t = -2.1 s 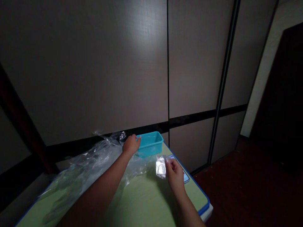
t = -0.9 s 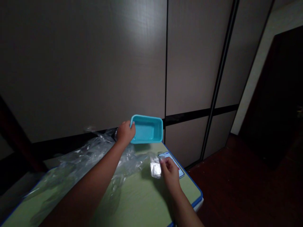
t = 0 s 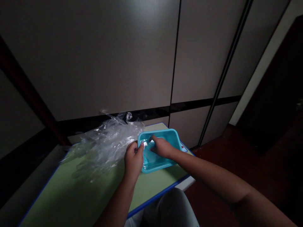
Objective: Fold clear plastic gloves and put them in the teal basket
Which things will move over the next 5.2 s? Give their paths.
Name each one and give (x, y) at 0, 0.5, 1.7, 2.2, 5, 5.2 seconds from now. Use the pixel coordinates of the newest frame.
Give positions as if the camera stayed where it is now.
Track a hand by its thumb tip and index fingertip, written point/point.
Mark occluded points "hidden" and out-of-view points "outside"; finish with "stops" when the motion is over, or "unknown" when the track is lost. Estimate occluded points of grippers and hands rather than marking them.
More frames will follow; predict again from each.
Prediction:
teal plastic basket: (160, 150) (158, 152) (157, 153) (157, 154) (149, 124) (147, 124)
small folded clear plastic glove: (148, 148) (147, 152) (148, 159) (147, 162) hidden hidden
left hand: (143, 143)/(139, 152) (142, 144)/(138, 153) (141, 145)/(139, 153) (141, 146)/(138, 155) (121, 166)/(120, 156) (117, 166)/(117, 155)
right hand: (151, 151)/(149, 142) (155, 155)/(150, 152) (149, 153)/(149, 147) (158, 162)/(150, 165) (158, 122)/(160, 121) (157, 117)/(161, 118)

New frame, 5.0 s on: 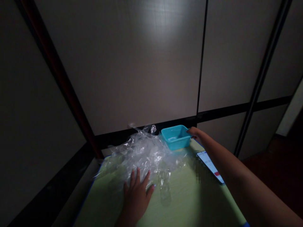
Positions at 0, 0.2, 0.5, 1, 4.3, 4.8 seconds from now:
clear plastic glove: hidden hidden hidden hidden (146, 176) (142, 186)
left hand: (151, 187)/(149, 173) (147, 185)/(145, 171) (144, 180)/(141, 168) (142, 168)/(140, 163) (125, 167)/(132, 157) (130, 172)/(138, 163)
right hand: (185, 133)/(187, 133) (185, 128)/(189, 129) (166, 147)/(171, 143) (160, 133)/(160, 133) (170, 164)/(167, 164) (174, 151)/(170, 152)

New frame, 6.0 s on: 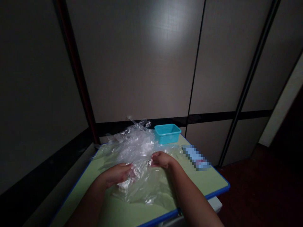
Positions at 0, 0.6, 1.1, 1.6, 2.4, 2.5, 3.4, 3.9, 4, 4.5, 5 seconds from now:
clear plastic glove: (143, 182) (145, 174) (144, 174) (145, 176) (146, 168) (146, 167) (145, 177) (147, 175) (147, 175) (145, 171) (144, 177)
left hand: (135, 164)/(135, 174) (134, 155)/(140, 161) (136, 154)/(139, 157) (138, 160)/(135, 163) (131, 152)/(132, 157) (131, 151)/(132, 156) (135, 156)/(137, 157) (136, 155)/(138, 157) (133, 154)/(135, 154) (134, 154)/(131, 161) (136, 155)/(134, 161)
right hand: (148, 157)/(152, 162) (150, 150)/(154, 154) (149, 151)/(153, 155) (149, 150)/(151, 155) (156, 143)/(157, 149) (159, 141)/(158, 147) (157, 144)/(152, 143) (152, 148)/(150, 146) (150, 151)/(149, 148) (153, 147)/(155, 151) (150, 150)/(153, 153)

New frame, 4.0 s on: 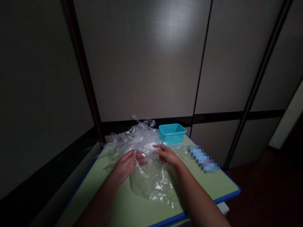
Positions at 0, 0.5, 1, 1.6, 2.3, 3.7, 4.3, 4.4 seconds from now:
clear plastic glove: (152, 175) (150, 171) (149, 177) (150, 185) (155, 188) (158, 189) (159, 187) (159, 186)
left hand: (138, 153)/(141, 153) (140, 153)/(136, 160) (141, 154)/(139, 160) (147, 164)/(147, 161) (152, 211)/(153, 169) (153, 210)/(153, 170) (156, 208)/(156, 168) (157, 202)/(155, 164)
right hand: (155, 150)/(154, 147) (158, 147)/(160, 151) (155, 149)/(158, 153) (154, 159)/(154, 161) (156, 160)/(158, 158) (168, 162)/(170, 171) (168, 158)/(167, 153) (169, 160)/(168, 155)

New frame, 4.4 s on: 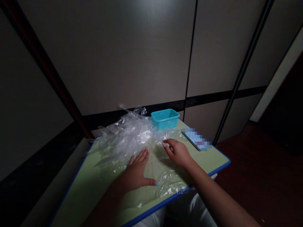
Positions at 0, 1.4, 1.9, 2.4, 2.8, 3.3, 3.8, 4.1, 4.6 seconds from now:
left hand: (155, 186)/(150, 152) (156, 189)/(151, 156) (155, 196)/(150, 155) (157, 188)/(150, 152) (151, 167)/(150, 153) (151, 170)/(151, 155) (152, 196)/(152, 158) (153, 196)/(151, 157) (154, 198)/(152, 158)
right hand: (164, 146)/(162, 142) (157, 196)/(156, 170) (168, 185)/(170, 164) (177, 168)/(178, 155) (154, 203)/(154, 172) (176, 190)/(178, 168) (151, 198)/(153, 169) (162, 193)/(163, 167) (167, 182)/(168, 161)

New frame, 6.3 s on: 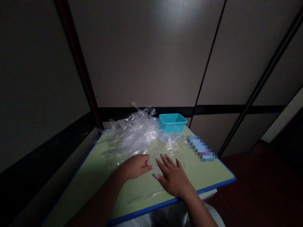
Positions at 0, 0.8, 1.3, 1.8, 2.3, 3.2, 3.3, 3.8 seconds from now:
left hand: (153, 167)/(147, 168) (117, 131)/(113, 145) (114, 133)/(115, 147) (120, 133)/(120, 144) (121, 133)/(121, 145) (129, 135)/(128, 143) (128, 135)/(127, 143) (123, 134)/(124, 144)

